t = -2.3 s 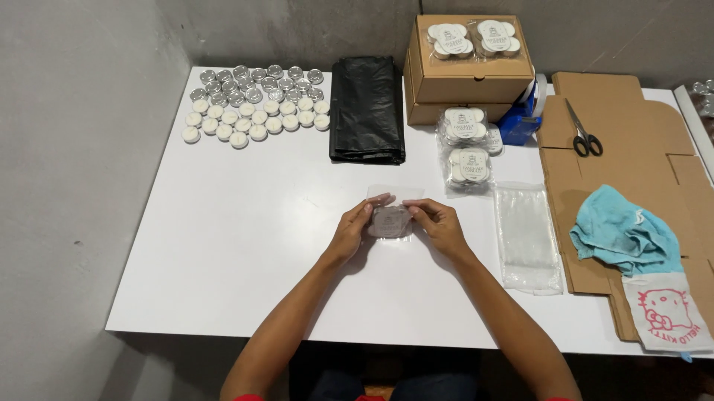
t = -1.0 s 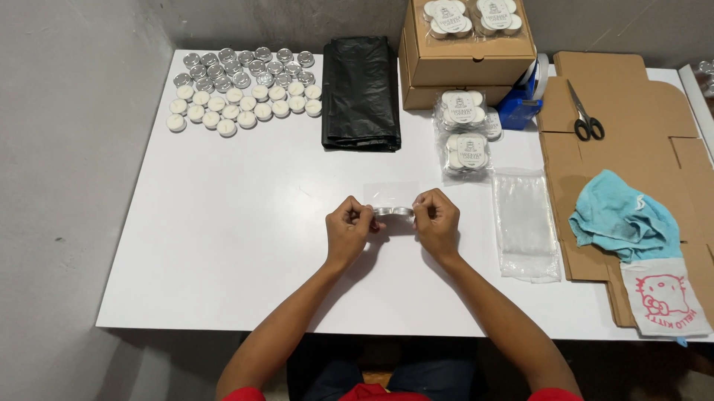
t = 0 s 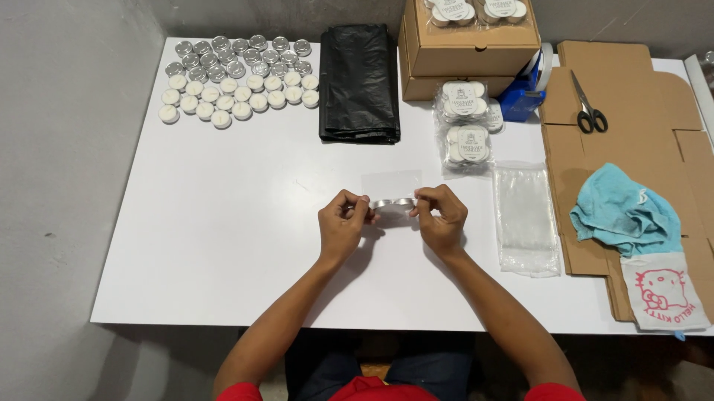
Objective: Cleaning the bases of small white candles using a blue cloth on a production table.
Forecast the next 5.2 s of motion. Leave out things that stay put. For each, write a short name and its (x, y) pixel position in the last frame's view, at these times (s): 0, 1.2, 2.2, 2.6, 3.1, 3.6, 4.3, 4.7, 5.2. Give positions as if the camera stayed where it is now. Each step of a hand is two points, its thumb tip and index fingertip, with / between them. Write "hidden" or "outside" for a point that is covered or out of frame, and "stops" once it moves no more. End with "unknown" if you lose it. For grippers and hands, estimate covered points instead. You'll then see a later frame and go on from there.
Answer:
left hand: (366, 199)/(369, 207) (363, 203)/(363, 212) (359, 199)/(359, 214) (376, 219)/(375, 182) (378, 212)/(380, 198) (386, 206)/(384, 194) (384, 205)/(382, 195) (389, 200)/(383, 203) (393, 209)/(383, 212)
right hand: (419, 194)/(416, 198) (416, 206)/(424, 188) (409, 208)/(406, 198) (400, 211)/(400, 203) (396, 210)/(396, 200) (394, 205)/(391, 195) (403, 194)/(401, 198) (405, 196)/(398, 188) (400, 205)/(401, 194)

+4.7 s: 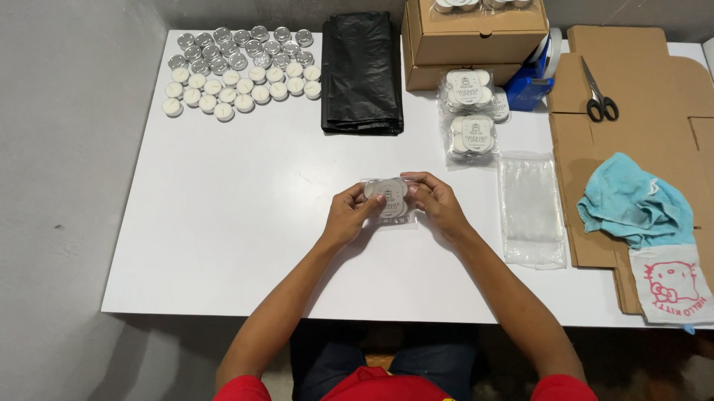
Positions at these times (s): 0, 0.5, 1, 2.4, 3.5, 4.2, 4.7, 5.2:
clear plastic bag of tealight candles: (388, 199) (393, 200) (389, 193) (385, 192) (385, 190) (397, 198) (404, 205) (404, 207)
left hand: (391, 191)/(385, 194) (395, 200)/(385, 203) (384, 196)/(381, 195) (379, 192)/(377, 190) (385, 188)/(380, 188) (384, 204)/(389, 196) (401, 212)/(404, 213) (402, 211)/(402, 214)
right hand: (408, 188)/(401, 179) (403, 196)/(404, 185) (486, 137)/(485, 131) (551, 78)/(551, 82) (538, 87)/(536, 92) (505, 134)/(493, 130) (425, 204)/(410, 204) (422, 204)/(409, 207)

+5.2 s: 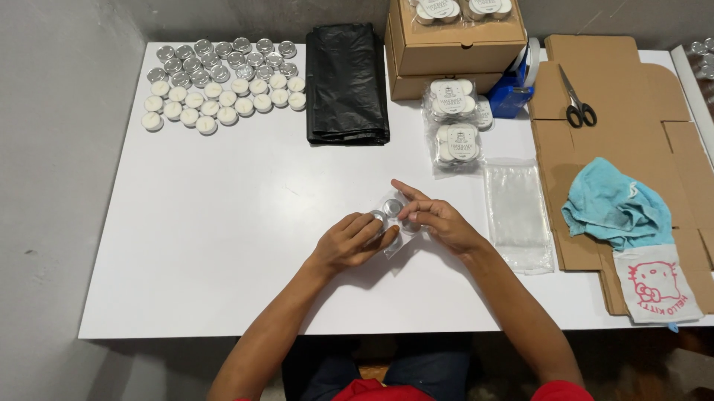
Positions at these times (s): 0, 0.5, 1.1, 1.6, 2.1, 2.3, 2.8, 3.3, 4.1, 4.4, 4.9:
clear plastic bag of tealight candles: (393, 221) (392, 221) (393, 227) (400, 223) (385, 212) (386, 211) (462, 138) stops
blue Hello Kitty towel: (625, 218) (625, 218) (625, 218) (625, 218) (625, 218) (625, 218) (625, 218) (625, 218) (623, 217) (622, 218) (582, 230)
left hand: (391, 225)/(391, 228) (391, 232)/(390, 234) (394, 245)/(391, 244) (385, 227)/(388, 219) (377, 211)/(378, 204) (376, 207)/(377, 199) (359, 200)/(369, 194) (361, 200)/(371, 197) (359, 201)/(369, 198) stops
right hand: (411, 217)/(398, 220) (400, 223)/(393, 219) (397, 234)/(403, 197) (410, 231)/(395, 208) (398, 212)/(400, 190) (401, 209)/(402, 191) (481, 139)/(496, 121) (454, 152)/(460, 145) (633, 211)/(660, 221) (657, 214)/(660, 221) (618, 223)/(615, 218)

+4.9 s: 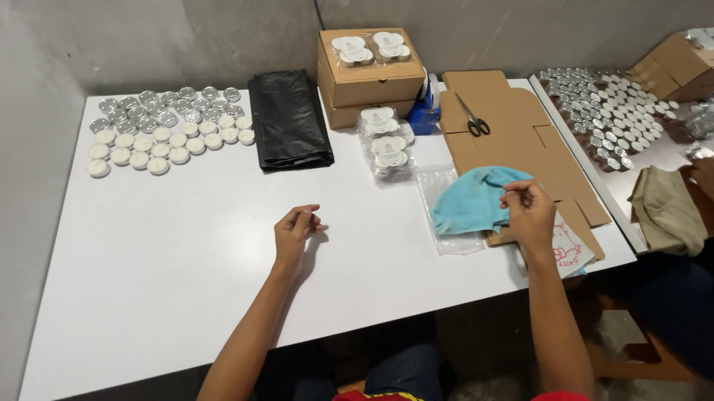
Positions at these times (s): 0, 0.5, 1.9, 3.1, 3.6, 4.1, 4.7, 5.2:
blue Hello Kitty towel: (489, 205) (495, 201) (426, 230) (420, 232) stops
small white tealight candle: (158, 166) (158, 166) (156, 164) (320, 209) (317, 209) (320, 213) stops
left hand: (308, 211)/(318, 207) (304, 209)/(314, 206) (166, 169)/(146, 170) (323, 218)/(314, 196) (319, 217)/(310, 198) (323, 221)/(312, 201) (322, 223)/(314, 202) (326, 222)/(319, 201)
right hand: (509, 194)/(507, 191) (440, 231)/(440, 225) (331, 229)/(330, 232) (335, 209)/(329, 202) (330, 210)/(323, 202) (328, 219)/(327, 206) (327, 220)/(322, 203) (334, 221)/(323, 203)

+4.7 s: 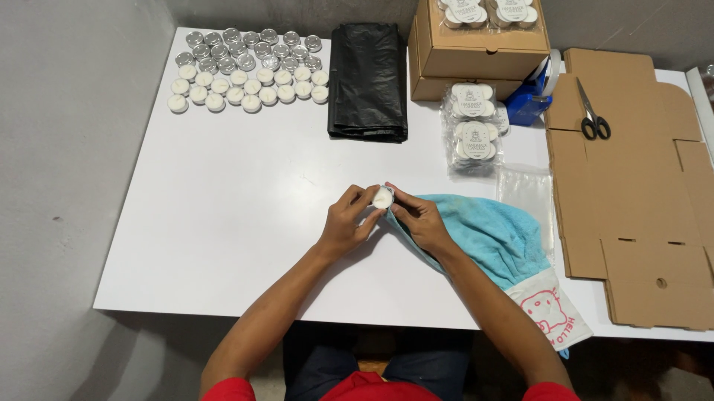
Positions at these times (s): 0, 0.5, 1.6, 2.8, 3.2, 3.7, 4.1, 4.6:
right hand: (389, 206)/(387, 186) (395, 208)/(388, 185) (401, 199)/(401, 181) (394, 208)/(390, 190) (388, 212)/(388, 190) (394, 204)/(395, 182) stops

